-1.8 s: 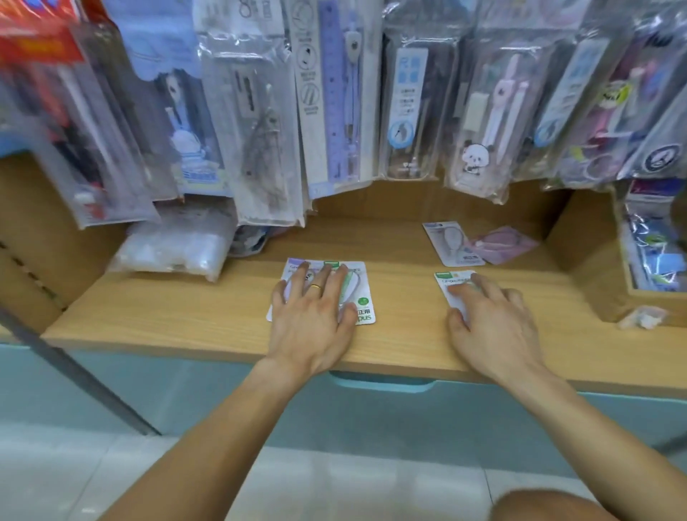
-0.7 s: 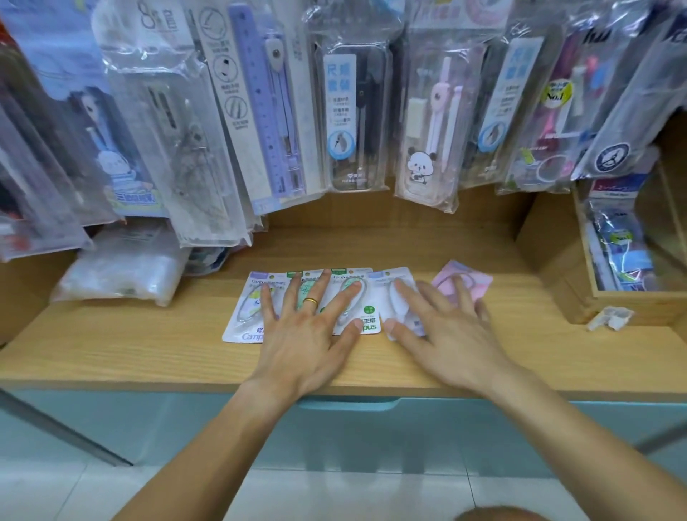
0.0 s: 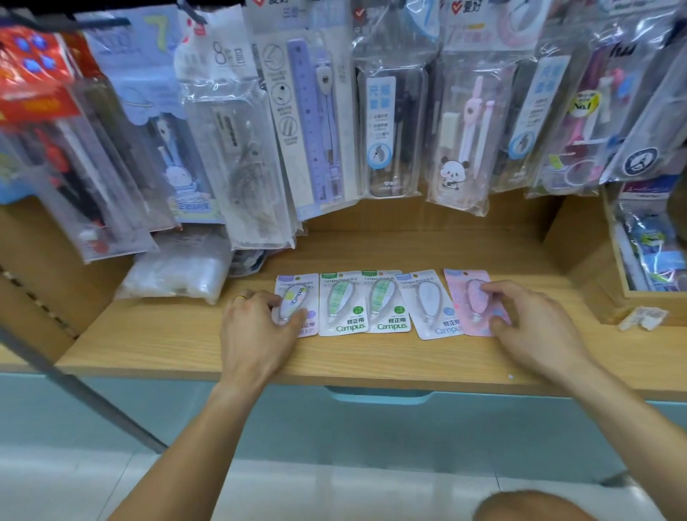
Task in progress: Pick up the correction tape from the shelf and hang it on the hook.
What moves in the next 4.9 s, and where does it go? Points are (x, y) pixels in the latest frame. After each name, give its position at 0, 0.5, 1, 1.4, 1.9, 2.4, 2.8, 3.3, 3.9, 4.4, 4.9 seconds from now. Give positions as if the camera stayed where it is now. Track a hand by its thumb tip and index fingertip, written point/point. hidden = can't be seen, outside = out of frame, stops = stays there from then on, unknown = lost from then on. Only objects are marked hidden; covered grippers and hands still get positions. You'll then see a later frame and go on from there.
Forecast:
pink correction tape pack: (477, 301) (482, 301) (449, 286) (441, 296) (456, 275) (459, 280) (470, 280) (481, 287) (448, 288) (453, 297) hidden
white and purple correction tape pack: (295, 304) (293, 303) (329, 285) (400, 286) (422, 286) (430, 297) (434, 287) (445, 292) (412, 293) (416, 298) hidden
pale blue correction tape pack: (429, 304) (429, 304) (429, 304) (429, 304) (429, 304) (435, 323) (433, 309) (445, 312) (412, 309) (409, 289) hidden
green correction tape pack: (385, 301) (385, 301) (385, 301) (385, 301) (393, 296) (390, 299) (391, 302) (406, 310) (371, 297) (378, 305) hidden
green correction tape pack: (342, 303) (342, 303) (342, 303) (342, 303) (346, 301) (343, 295) (357, 291) (358, 296) (347, 281) (361, 286) hidden
left hand: (303, 310)/(280, 305) (304, 307)/(277, 301) (346, 293)/(312, 288) (423, 335)/(405, 291) (413, 337)/(413, 307) (374, 302)/(367, 292) (399, 303)/(370, 287) (406, 312)/(387, 302) (366, 307)/(352, 298) (389, 296)/(379, 292) unknown
right hand: (499, 326)/(482, 292) (470, 313)/(504, 299) (429, 291)/(440, 286) (419, 299)/(417, 299) (418, 276)/(441, 275) (425, 278)/(444, 276) (435, 270)/(442, 267) (448, 271)/(451, 267) (420, 275)/(422, 272) (433, 286)/(416, 277) unknown

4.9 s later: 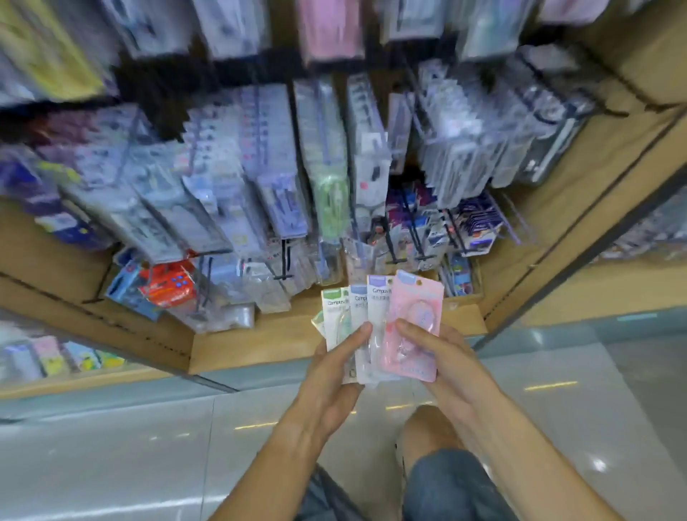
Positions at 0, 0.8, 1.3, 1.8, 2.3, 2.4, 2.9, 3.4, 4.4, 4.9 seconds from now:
pink correction tape pack: (413, 325) hidden hidden hidden hidden hidden hidden hidden hidden outside
white and purple correction tape pack: (379, 327) hidden hidden outside outside outside outside outside outside outside

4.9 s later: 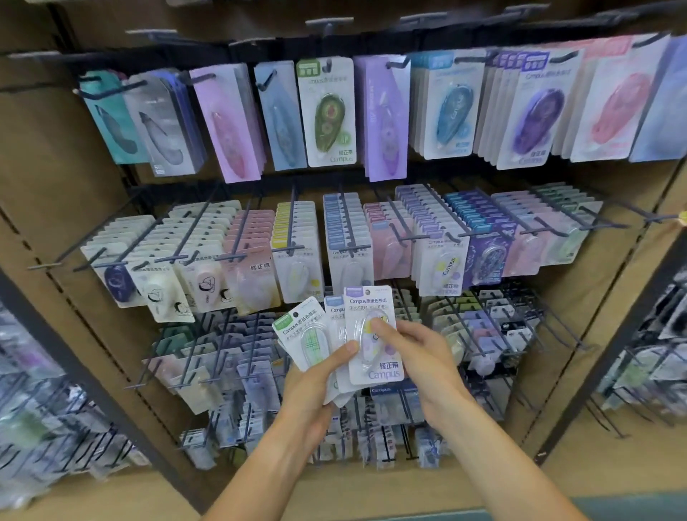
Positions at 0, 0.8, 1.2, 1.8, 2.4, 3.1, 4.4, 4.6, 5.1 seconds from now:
white and purple correction tape pack: (372, 334) (465, 278) (463, 281) (451, 270) stops
pale blue correction tape pack: (337, 334) (410, 332) (408, 333) (409, 333) (435, 345) (363, 297) (353, 279) stops
green correction tape pack: (308, 339) (366, 332) (363, 332) (362, 331) (392, 339) (309, 355) (465, 340) (570, 320) (636, 266)
green correction tape pack: hidden hidden hidden hidden (363, 340) (275, 372) (417, 350) (499, 325) (535, 322)
left hand: (359, 349)/(347, 329) (418, 342)/(397, 320) (415, 345)/(393, 321) (413, 344)/(395, 319) (425, 345)/(417, 328) (315, 359)/(309, 340) (451, 341)/(450, 336) (518, 328)/(525, 322) (546, 329)/(544, 310)
right hand: (373, 322)/(377, 322) (465, 276)/(466, 269) (462, 280)/(461, 275) (442, 263)/(457, 294) (438, 337)/(433, 341) (363, 292)/(361, 292) (454, 356)/(457, 339) (551, 327)/(555, 317) (625, 276)/(620, 266)

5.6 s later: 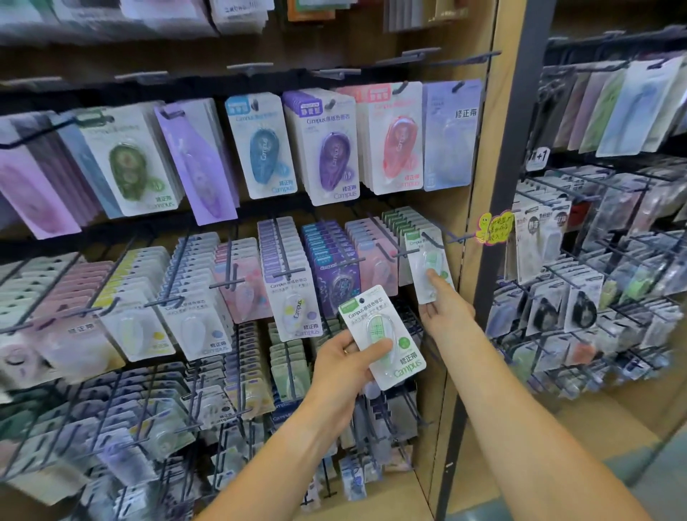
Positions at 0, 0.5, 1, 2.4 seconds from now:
green correction tape pack: (382, 336) (381, 339) (425, 319) (426, 264)
left hand: (388, 344)/(384, 328) (379, 340)/(383, 329) (364, 338)/(378, 346) (327, 362)/(341, 367)
right hand: (421, 268)/(433, 284) (408, 336)/(415, 330) (429, 339)/(426, 329) (430, 280)/(434, 294)

